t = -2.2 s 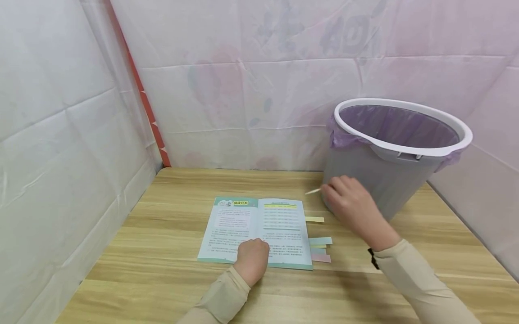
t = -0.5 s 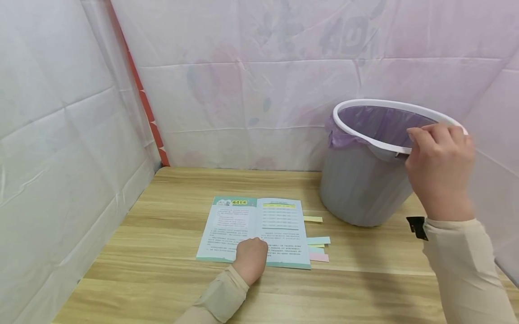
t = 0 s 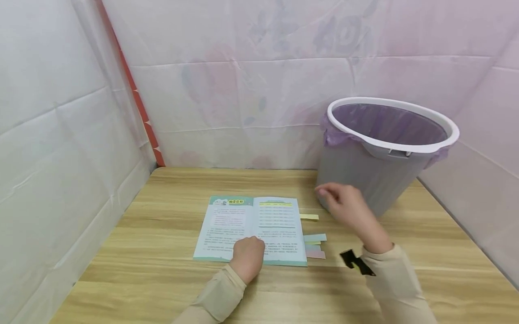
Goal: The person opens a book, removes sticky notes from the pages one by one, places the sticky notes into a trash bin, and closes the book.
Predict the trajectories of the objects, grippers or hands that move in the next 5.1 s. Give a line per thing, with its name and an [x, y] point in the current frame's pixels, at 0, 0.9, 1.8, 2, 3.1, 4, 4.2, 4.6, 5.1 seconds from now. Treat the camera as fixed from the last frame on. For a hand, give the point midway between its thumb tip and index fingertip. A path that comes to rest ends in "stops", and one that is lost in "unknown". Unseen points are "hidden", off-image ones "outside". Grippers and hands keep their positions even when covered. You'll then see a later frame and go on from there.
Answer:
grey-green square sticky note: hidden hidden [284, 238] [284, 238] [279, 239] [280, 228] [281, 226] [284, 223] [285, 220]
left hand: [264, 258] [263, 258] [304, 267] [282, 252] [267, 262] stops
right hand: [330, 192] [309, 216] [290, 210] [293, 226] [293, 248] [297, 234] [300, 232] [303, 229] [307, 226]

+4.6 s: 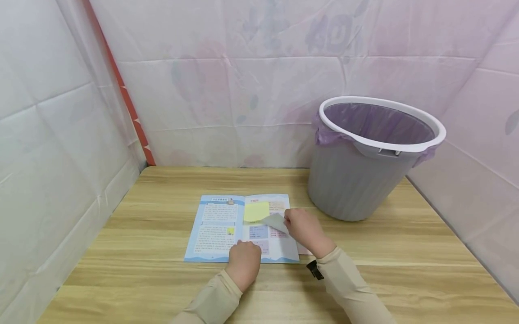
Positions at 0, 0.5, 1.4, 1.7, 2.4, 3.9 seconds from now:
grey-green square sticky note: [276, 222] [278, 220] [284, 215] [287, 213] [301, 195] hidden
right hand: [295, 228] [299, 225] [307, 221] [310, 219] [322, 192] unknown

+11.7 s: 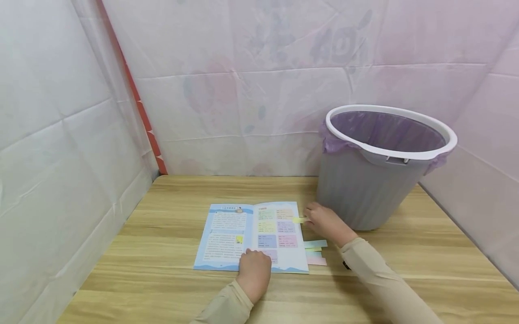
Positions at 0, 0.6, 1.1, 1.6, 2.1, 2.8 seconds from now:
narrow yellow sticky tab: [302, 220] [297, 220] [296, 217] [295, 214] [294, 195] hidden
right hand: [315, 225] [312, 224] [310, 221] [312, 215] [309, 198] unknown

